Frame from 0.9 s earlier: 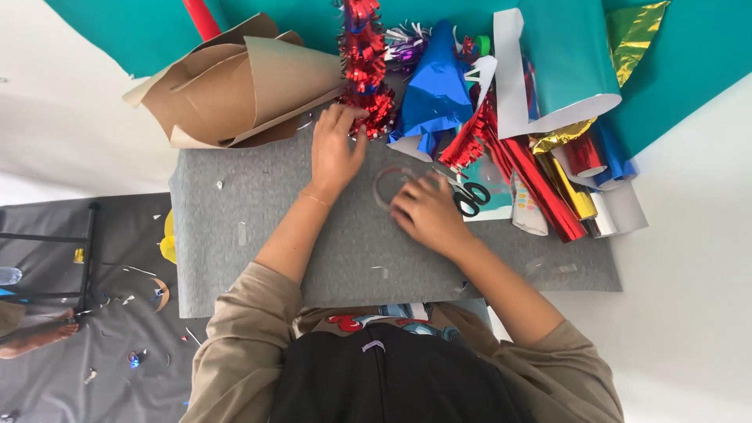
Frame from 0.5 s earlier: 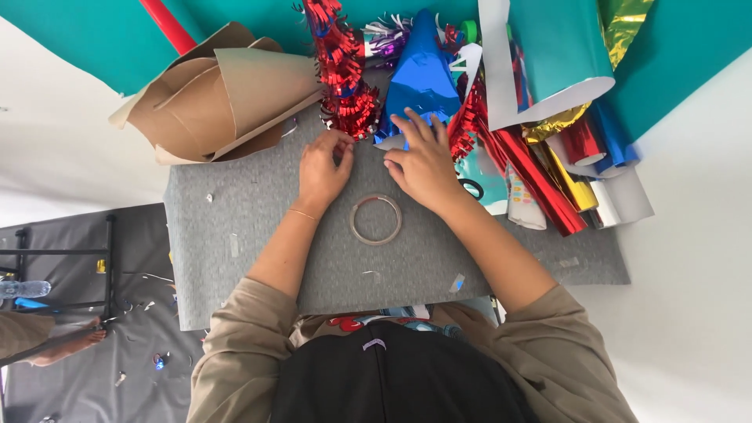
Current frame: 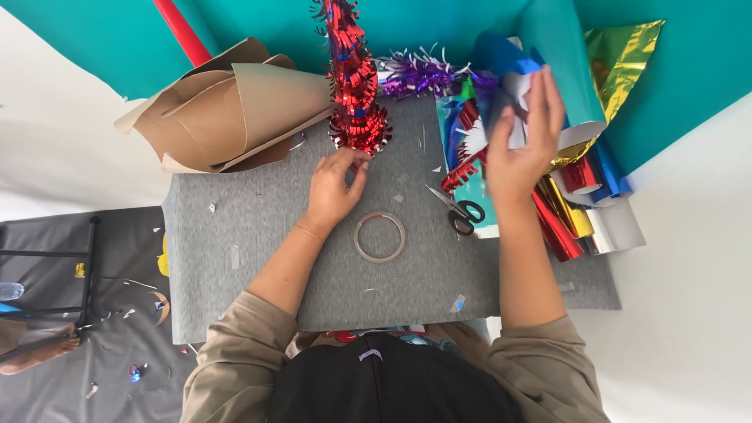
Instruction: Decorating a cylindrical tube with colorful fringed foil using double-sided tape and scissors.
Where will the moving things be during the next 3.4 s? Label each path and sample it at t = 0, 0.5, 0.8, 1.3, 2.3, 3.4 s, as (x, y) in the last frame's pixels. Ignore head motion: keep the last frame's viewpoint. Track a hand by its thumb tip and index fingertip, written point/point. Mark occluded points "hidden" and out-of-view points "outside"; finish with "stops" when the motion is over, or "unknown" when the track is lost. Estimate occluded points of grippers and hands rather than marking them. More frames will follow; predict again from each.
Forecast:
blue foil sheet: (510, 68) (501, 83) (510, 59) (546, 27) (656, 33) hidden
red fringed foil strip with white backing: (468, 146) (475, 152) (483, 141) (471, 148) (551, 16) hidden
left hand: (362, 165)/(368, 160) (440, 192)/(450, 169) (477, 185)/(489, 149) (464, 115)/(469, 87) (465, 108)/(461, 70) (331, 235)/(342, 230)
right hand: (512, 107)/(538, 73) (538, 96)/(574, 54) (559, 49)/(550, 28) outside (719, 56)/(717, 7) (662, 190)/(736, 201)

